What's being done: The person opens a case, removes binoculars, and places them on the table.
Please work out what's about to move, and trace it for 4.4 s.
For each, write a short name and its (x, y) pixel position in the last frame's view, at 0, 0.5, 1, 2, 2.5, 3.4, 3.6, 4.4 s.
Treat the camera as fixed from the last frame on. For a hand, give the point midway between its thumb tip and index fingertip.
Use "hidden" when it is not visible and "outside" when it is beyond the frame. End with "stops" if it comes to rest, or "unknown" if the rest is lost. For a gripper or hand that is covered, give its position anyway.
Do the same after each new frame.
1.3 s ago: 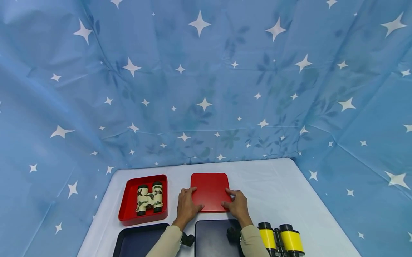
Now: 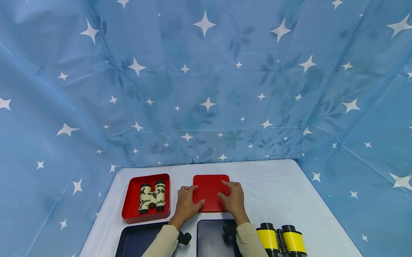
left hand: (203, 195) (199, 191) (183, 192) (156, 193) (151, 192) (152, 198) stops
right hand: (223, 188) (212, 182) (199, 182) (175, 185) (167, 187) (161, 191) stops

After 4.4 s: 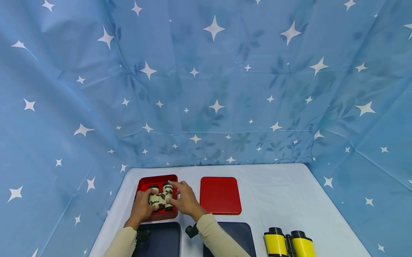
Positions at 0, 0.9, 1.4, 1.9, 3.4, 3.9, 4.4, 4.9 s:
camouflage binoculars: (161, 198) (163, 194) (168, 192) (174, 192) (204, 189) (214, 191) (222, 192) (231, 193)
left hand: (160, 201) (162, 195) (166, 194) (174, 193) (204, 192) (214, 193) (222, 193) (231, 194)
right hand: (170, 191) (171, 192) (175, 191) (180, 192) (211, 190) (221, 193) (230, 194) (239, 195)

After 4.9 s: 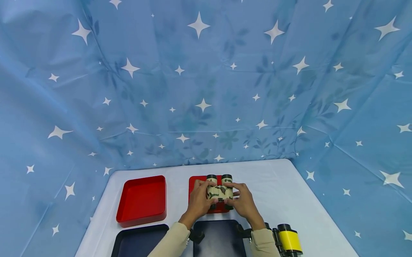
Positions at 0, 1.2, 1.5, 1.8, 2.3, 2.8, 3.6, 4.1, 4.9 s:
camouflage binoculars: (220, 192) (232, 193) (234, 193) (237, 193) (242, 193) (245, 194) (252, 195) stops
left hand: (220, 192) (232, 194) (234, 193) (237, 193) (240, 192) (242, 193) (249, 195) stops
right hand: (228, 193) (240, 195) (243, 195) (245, 194) (251, 195) (255, 195) (262, 196) stops

